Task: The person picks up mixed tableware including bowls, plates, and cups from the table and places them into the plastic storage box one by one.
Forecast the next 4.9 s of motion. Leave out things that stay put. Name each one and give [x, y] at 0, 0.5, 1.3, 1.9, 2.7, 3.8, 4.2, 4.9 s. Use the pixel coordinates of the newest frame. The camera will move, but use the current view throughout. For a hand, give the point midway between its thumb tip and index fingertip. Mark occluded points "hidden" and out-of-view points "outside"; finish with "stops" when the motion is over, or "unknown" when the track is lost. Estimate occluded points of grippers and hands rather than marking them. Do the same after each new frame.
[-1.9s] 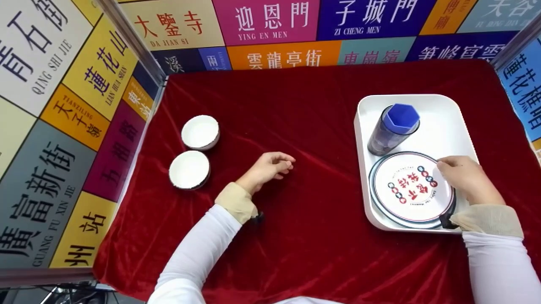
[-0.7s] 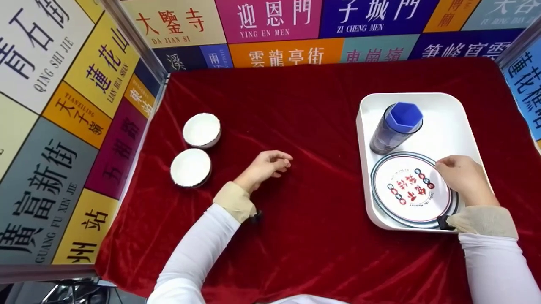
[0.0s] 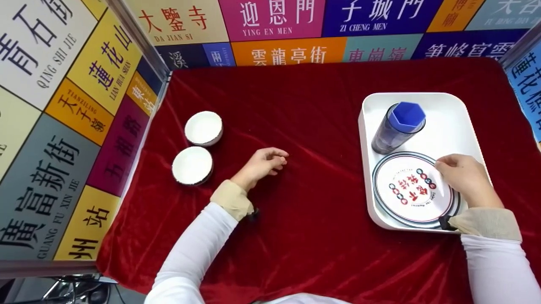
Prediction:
left hand: [291, 154] [286, 151] [274, 147] [265, 146] [257, 142] [235, 139] [226, 138] [212, 142]
right hand: [440, 158] [439, 156] [434, 154] [429, 155] [423, 156] [412, 157] [408, 158] [403, 160]

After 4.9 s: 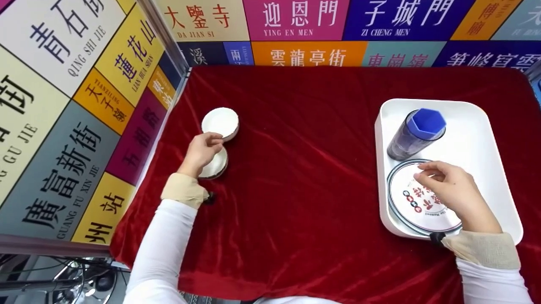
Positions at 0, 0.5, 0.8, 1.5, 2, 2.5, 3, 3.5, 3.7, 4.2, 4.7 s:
left hand: [228, 138] [220, 139] [214, 140] [207, 139] [203, 145] [203, 152] [205, 154] [204, 156] [205, 156] [207, 159] [217, 158]

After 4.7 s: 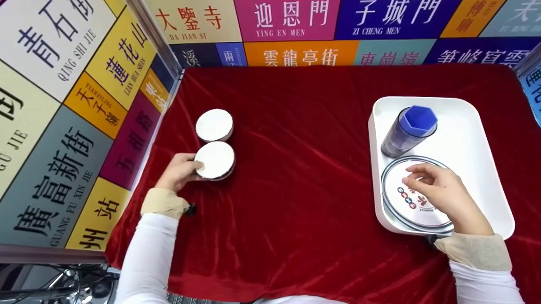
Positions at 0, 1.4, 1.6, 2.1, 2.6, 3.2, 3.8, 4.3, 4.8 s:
white bowl with dark rim: [215, 161] [242, 157] [246, 156] [255, 156] [264, 155] [272, 155] [282, 156] [291, 156] [300, 156]
left hand: [212, 159] [237, 152] [240, 150] [249, 149] [258, 148] [265, 148] [275, 148] [284, 148] [293, 147]
right hand: [409, 171] [403, 170] [402, 170] [400, 170] [399, 169] [397, 169] [392, 169] [391, 166] [388, 165]

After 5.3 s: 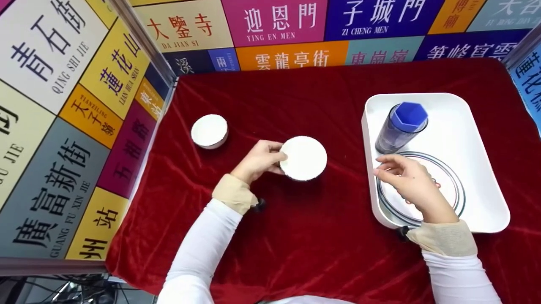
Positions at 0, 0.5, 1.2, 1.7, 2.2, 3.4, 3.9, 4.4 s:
white bowl with dark rim: [303, 159] [311, 160] [326, 164] [333, 167] [342, 168] [357, 171] [364, 171] [369, 171]
left hand: [295, 150] [303, 151] [317, 155] [323, 158] [332, 159] [346, 161] [351, 159] [353, 158]
right hand: [378, 161] [377, 161] [374, 161] [371, 161] [370, 161] [376, 159] [383, 157] [389, 157]

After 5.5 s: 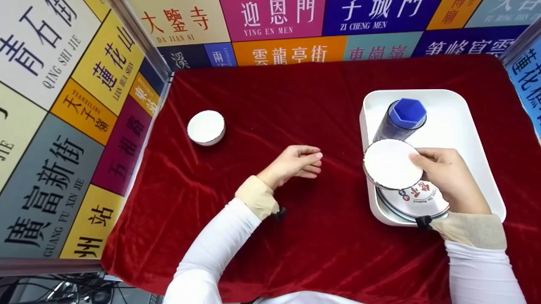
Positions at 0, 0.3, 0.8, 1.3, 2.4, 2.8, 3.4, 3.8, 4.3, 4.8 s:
white bowl with dark rim: [393, 165] [398, 165] [404, 168] [407, 170] [410, 173] stops
left hand: [325, 150] [321, 150] [316, 150] [310, 150] [299, 147] [297, 147] [293, 146] [289, 146] [285, 147] [278, 144]
right hand: [410, 150] [416, 149] [421, 150] [424, 152] [423, 154] [425, 153] [425, 154] [418, 154] [424, 154] [425, 150]

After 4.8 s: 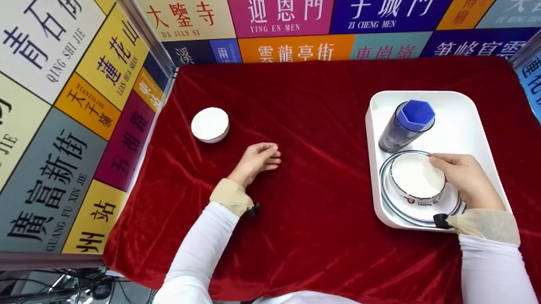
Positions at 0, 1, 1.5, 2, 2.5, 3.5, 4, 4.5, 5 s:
left hand: [283, 143] [269, 139] [264, 137] [254, 136] [246, 136] [235, 136] [225, 135] [213, 131] [212, 130]

